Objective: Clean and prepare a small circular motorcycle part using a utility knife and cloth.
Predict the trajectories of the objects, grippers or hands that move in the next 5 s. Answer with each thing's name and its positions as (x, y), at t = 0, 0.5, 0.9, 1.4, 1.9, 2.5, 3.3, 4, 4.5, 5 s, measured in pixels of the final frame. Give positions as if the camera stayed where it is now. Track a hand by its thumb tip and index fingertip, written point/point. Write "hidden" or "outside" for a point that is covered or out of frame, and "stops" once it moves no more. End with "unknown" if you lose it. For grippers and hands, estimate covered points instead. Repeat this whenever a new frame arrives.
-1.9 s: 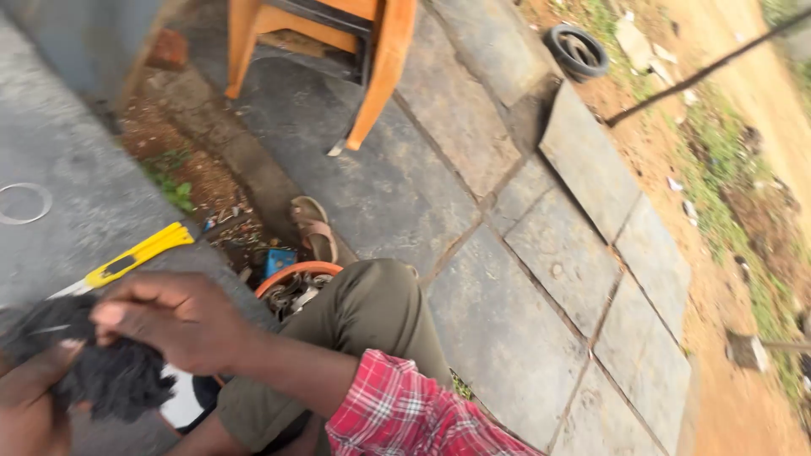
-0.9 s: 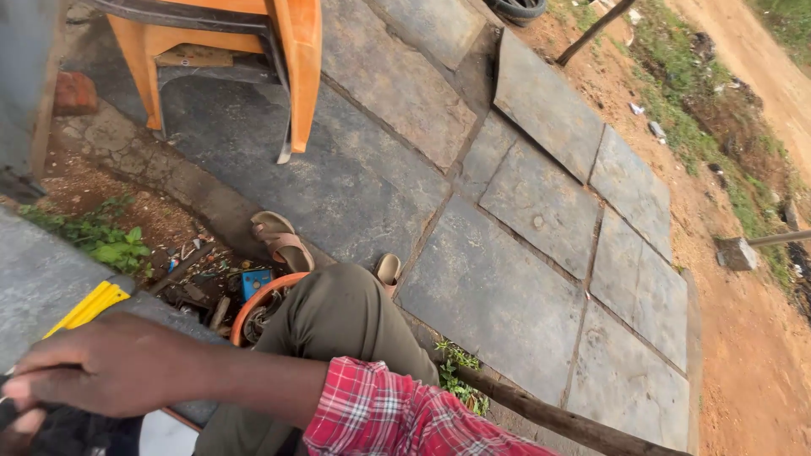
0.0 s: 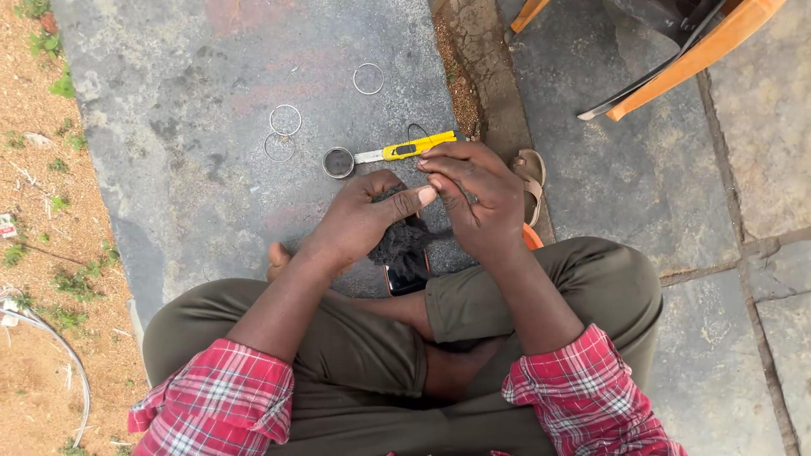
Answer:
dark grey cotton waste rag: (403, 241) (397, 209) (435, 194) (441, 194) (442, 196) (436, 199) (428, 196) (480, 165) (449, 190) (399, 223)
thin black ring: (444, 194) (404, 144) (390, 122) (431, 151) (421, 161) (421, 151) (407, 149) (398, 132) (422, 154) (413, 174)
left hand: (424, 197)/(406, 211) (393, 163)/(402, 152) (381, 151)/(389, 141) (411, 167)/(416, 162) (405, 168)/(401, 170) (411, 170)/(405, 175) (397, 159)/(398, 173) (376, 142)/(384, 134) (404, 165)/(407, 162) (389, 154)/(394, 143)
right hand: (432, 176)/(428, 162) (431, 172)/(445, 131) (445, 180)/(431, 155) (444, 166)/(439, 152) (432, 172)/(431, 165) (436, 169)/(430, 164) (435, 163)/(422, 162) (494, 133)/(482, 115) (440, 158)/(442, 157) (395, 192)/(391, 179)

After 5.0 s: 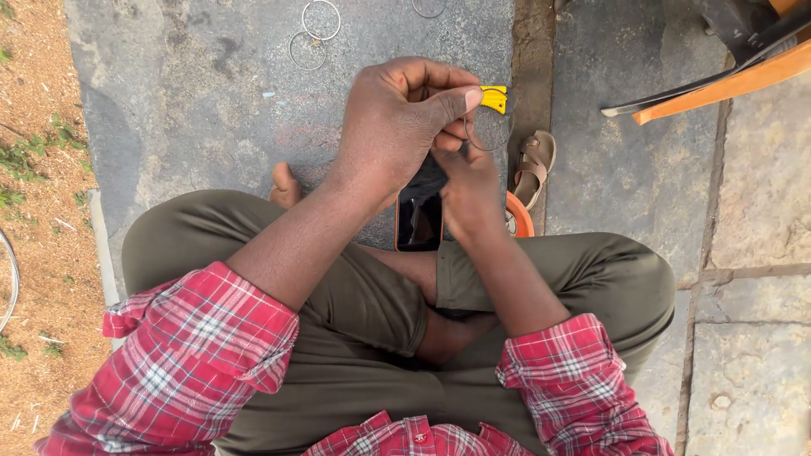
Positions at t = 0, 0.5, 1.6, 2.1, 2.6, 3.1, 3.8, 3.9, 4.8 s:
dark grey cotton waste rag: (428, 175) (325, 170) stops
thin black ring: (488, 123) (495, 126) (460, 97) (482, 109) (484, 114) (493, 101) (487, 129) (486, 122) (480, 109)
yellow utility knife: (490, 98) hidden (494, 159) (492, 152) (494, 158) (505, 155) (533, 169) (533, 163) (477, 169)
left hand: (471, 92)/(474, 82) (470, 110)/(476, 97) (450, 83)/(478, 71) (469, 101)/(497, 88) (475, 110)/(502, 86) (476, 104)/(501, 75) (479, 110)/(497, 92) (472, 105)/(494, 88) (459, 102)/(489, 77)
right hand: (442, 140)/(438, 123) (437, 103)/(448, 64) (505, 122)/(512, 89) (494, 110)/(504, 78) (501, 110)/(507, 88) (507, 105)/(516, 85) (519, 119)/(520, 103) (528, 107)/(533, 91) (480, 115)/(487, 102)

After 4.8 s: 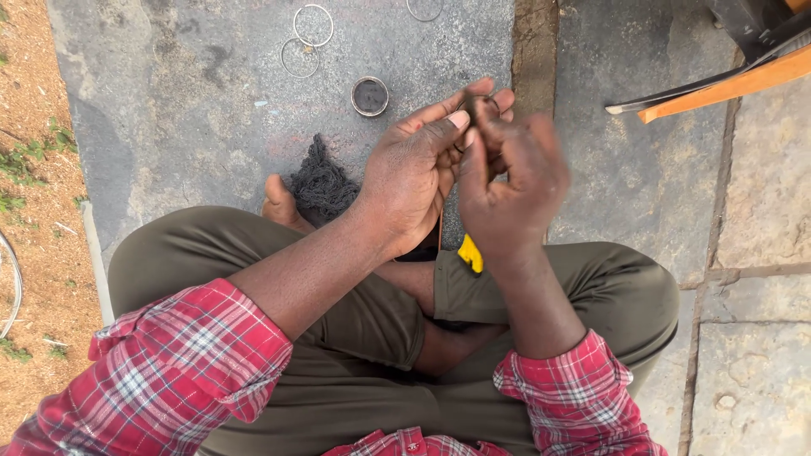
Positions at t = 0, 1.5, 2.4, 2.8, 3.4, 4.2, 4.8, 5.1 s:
thin black ring: (476, 124) (481, 124) (473, 141) (455, 132) (470, 130) (474, 140) (470, 133) (465, 130)
yellow utility knife: (473, 190) (492, 177) (525, 191) (509, 173) (486, 172) (486, 188) (486, 177) (481, 181)
left hand: (455, 117)/(487, 90) (459, 123)/(491, 86) (459, 135)/(487, 88) (446, 115)/(471, 76) (452, 119)/(483, 89) (459, 139)/(484, 94) (456, 129)/(485, 93) (451, 129)/(479, 92)
right hand: (477, 131)/(483, 119) (488, 133)/(493, 120) (504, 150)/(504, 136) (511, 124)/(524, 102) (477, 133)/(488, 110) (480, 135)/(485, 118) (480, 137)/(485, 120) (472, 139)/(480, 128)

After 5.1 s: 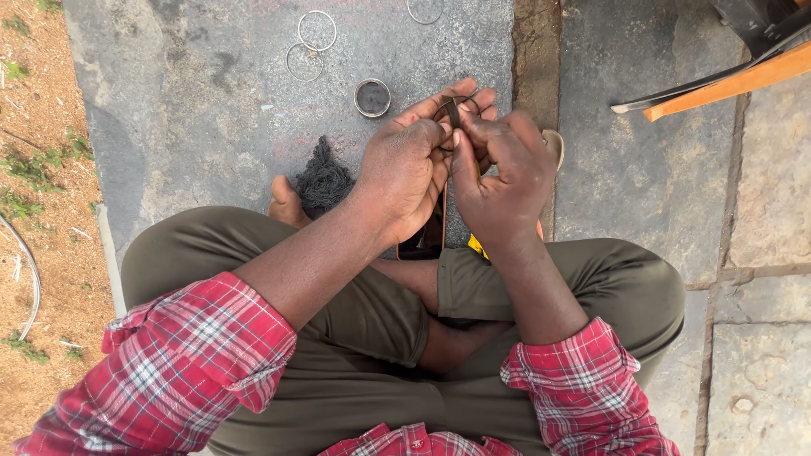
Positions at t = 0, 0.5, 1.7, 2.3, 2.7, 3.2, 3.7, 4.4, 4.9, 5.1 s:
thin black ring: (456, 125) (452, 128) (447, 133) (468, 96) (437, 86) (465, 128) (465, 128) (469, 128) (453, 136) (449, 135)
yellow utility knife: (473, 174) (475, 175) (491, 212) (480, 187) (482, 193) (488, 173) (490, 169) (473, 183) (505, 189) (494, 201)
left hand: (443, 124)/(470, 87) (440, 131)/(461, 98) (427, 121)/(447, 93) (461, 120)/(459, 61) (424, 73)/(457, 57) (457, 147)/(487, 98) (468, 136)/(495, 98) (469, 132)/(495, 87) (441, 148)/(466, 85) (443, 145)/(463, 86)
right hand: (462, 133)/(470, 121) (463, 123)/(467, 112) (468, 140)/(470, 122) (491, 124)/(488, 110) (483, 135)/(484, 118) (483, 125)/(490, 95) (480, 124)/(485, 106) (471, 134)/(474, 121) (503, 131)/(503, 116) (489, 149)/(489, 134)

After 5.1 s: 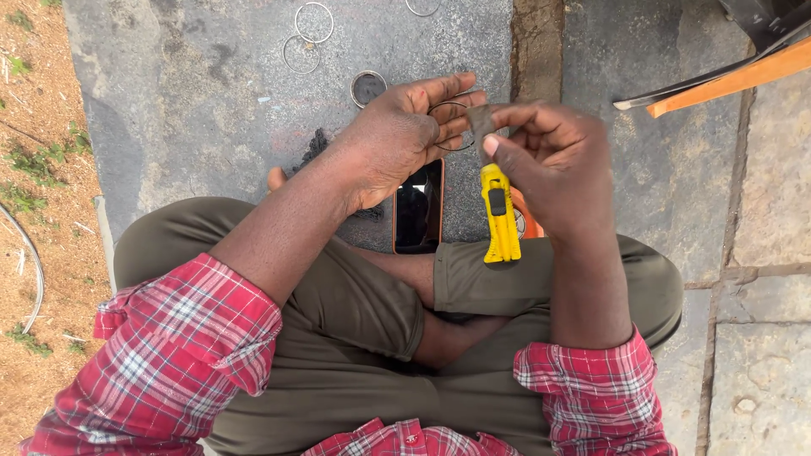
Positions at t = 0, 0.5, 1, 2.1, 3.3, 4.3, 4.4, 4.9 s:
thin black ring: (451, 127) (444, 94) (452, 137) (449, 132) (445, 130) (424, 128) (425, 129) (464, 85)
yellow utility knife: (495, 193) (482, 170) (484, 171) (469, 176) (497, 192) (466, 207) (465, 208) (474, 187)
left hand: (445, 137)/(466, 77) (447, 104)/(476, 61) (463, 139)/(495, 94) (467, 145)/(509, 80) (454, 159)/(505, 73) (369, 14)/(490, 43) (369, 15)/(489, 43) (456, 107)/(482, 46)
right hand: (491, 140)/(491, 125) (512, 115)/(517, 102) (480, 120)/(486, 99) (460, 134)/(466, 116) (482, 141)/(482, 122) (453, 155)/(453, 139) (450, 155)/(448, 138) (484, 127)/(480, 108)

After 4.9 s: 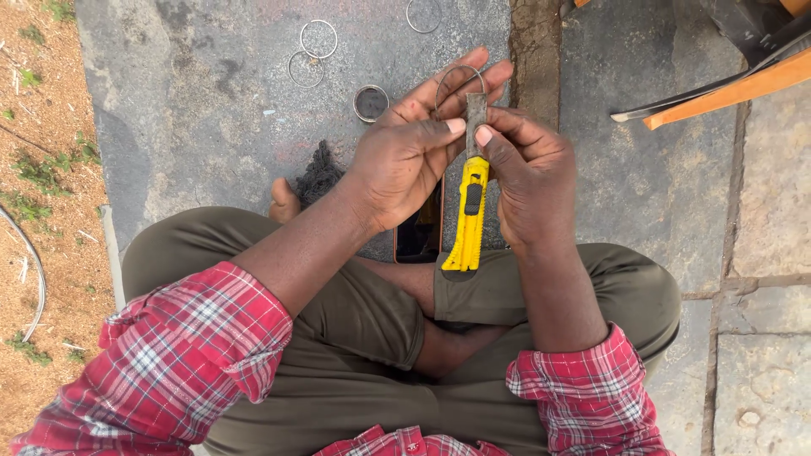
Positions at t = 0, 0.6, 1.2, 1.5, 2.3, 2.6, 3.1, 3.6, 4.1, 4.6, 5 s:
thin black ring: (461, 94) (456, 123) (473, 126) (477, 130) (470, 127) (478, 124) (476, 122) (476, 123) (475, 122) (478, 123) (468, 123)
yellow utility knife: (473, 193) (511, 172) (490, 172) (495, 169) (486, 173) (489, 173) (504, 163) (501, 166) (502, 166) (503, 166) (496, 178)
left hand: (454, 115)/(479, 57) (448, 119)/(470, 88) (460, 114)/(489, 96) (458, 119)/(485, 99) (462, 117)/(491, 93) (461, 138)/(493, 81) (457, 134)/(495, 87) (456, 133)/(497, 89) (457, 130)/(498, 87) (458, 127)/(499, 87) (459, 109)/(486, 85)
right hand: (482, 134)/(478, 116) (530, 111)/(541, 86) (491, 118)/(494, 102) (491, 115)/(494, 97) (488, 119)/(495, 102) (484, 126)/(488, 108) (485, 129)/(489, 113) (479, 133)/(482, 118) (480, 135)/(482, 117) (477, 134)/(477, 124) (519, 116)/(529, 103)

